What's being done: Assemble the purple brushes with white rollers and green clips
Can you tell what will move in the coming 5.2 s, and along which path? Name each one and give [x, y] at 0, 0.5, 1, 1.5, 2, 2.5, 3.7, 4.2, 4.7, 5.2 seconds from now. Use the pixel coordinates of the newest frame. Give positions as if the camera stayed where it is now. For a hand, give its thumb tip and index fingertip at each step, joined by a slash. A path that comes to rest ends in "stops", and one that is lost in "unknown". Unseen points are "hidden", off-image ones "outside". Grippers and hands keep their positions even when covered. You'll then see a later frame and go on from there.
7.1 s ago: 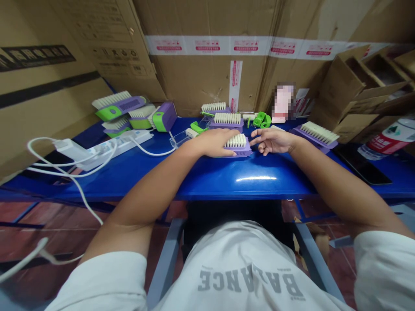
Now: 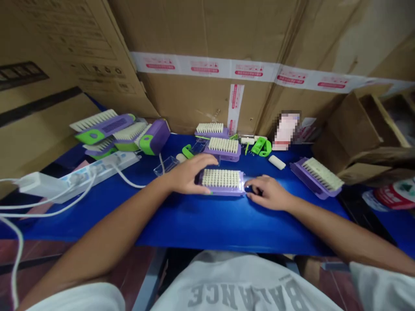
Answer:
small white roller: [277, 162] [277, 162] [277, 162] [277, 162] [277, 162] [277, 162] [273, 163] [270, 166] [265, 169] [259, 174]
left hand: [211, 195]/[219, 166] [215, 200]/[226, 171] [216, 197]/[226, 167] [214, 194]/[224, 161] stops
right hand: [247, 193]/[243, 189] [246, 195]/[240, 188] [244, 191]/[245, 189] [247, 191]/[239, 178] [245, 193]/[235, 177] [246, 191]/[239, 178] [268, 169]/[263, 157] [261, 172]/[258, 162] [259, 177]/[254, 165] [257, 182]/[249, 169]

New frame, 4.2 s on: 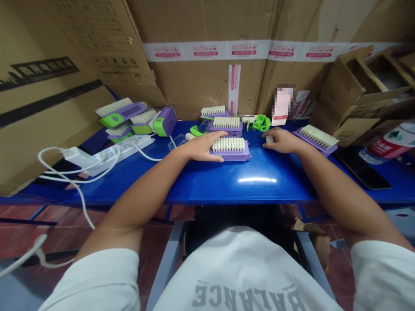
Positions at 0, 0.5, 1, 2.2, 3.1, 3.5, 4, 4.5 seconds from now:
small white roller: [270, 139] [265, 142] [260, 145] [253, 148] stops
right hand: [262, 146]/[259, 139] [261, 149]/[255, 141] [259, 152]/[251, 143] [252, 159]/[245, 145] [250, 160]/[245, 148] [250, 160]/[245, 148] [247, 159]/[246, 147] [247, 159]/[246, 145]

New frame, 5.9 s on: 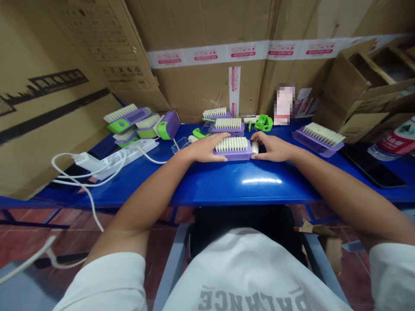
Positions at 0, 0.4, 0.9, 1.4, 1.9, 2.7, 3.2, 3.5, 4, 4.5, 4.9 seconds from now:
right hand: [250, 159]/[249, 143] [250, 158]/[248, 143] [250, 157]/[247, 143] [251, 158]/[247, 137] [251, 158]/[246, 138] [251, 159]/[245, 138] [252, 158]/[244, 137] [252, 157]/[245, 136] [252, 157]/[246, 136] [252, 148]/[247, 137] [252, 152]/[251, 138]

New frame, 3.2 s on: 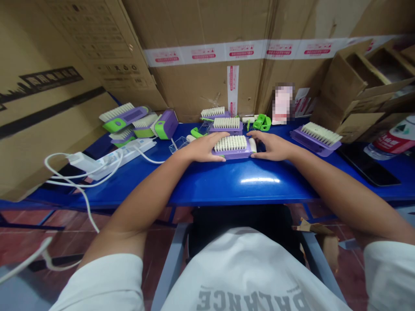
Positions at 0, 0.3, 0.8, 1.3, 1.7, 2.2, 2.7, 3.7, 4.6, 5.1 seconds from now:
purple brush with white bristles: [231, 147] [231, 145] [231, 145] [233, 146] [233, 147] [233, 146] [234, 147] [228, 138] [230, 142] [229, 142]
small white roller: [253, 145] [253, 144] [255, 143] [256, 143] [257, 144] [257, 144] [257, 144] [243, 120] [249, 129] [248, 128]
right hand: [250, 157]/[243, 137] [250, 157]/[243, 135] [251, 157]/[245, 136] [251, 148]/[245, 136] [251, 152]/[250, 138] [251, 150]/[255, 139] [252, 146]/[250, 146] [232, 124]/[234, 114] [230, 136]/[240, 120] [231, 135]/[240, 123]

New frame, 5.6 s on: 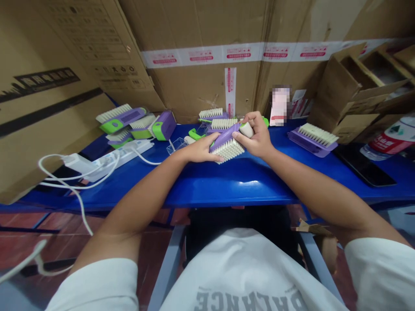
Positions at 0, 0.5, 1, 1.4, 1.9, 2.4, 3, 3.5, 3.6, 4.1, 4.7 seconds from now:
right hand: [230, 135]/[240, 124] [231, 133]/[238, 122] [232, 134]/[237, 124] [231, 136]/[233, 125] [231, 138]/[230, 132] [230, 143]/[228, 135] [230, 144]/[228, 137] stops

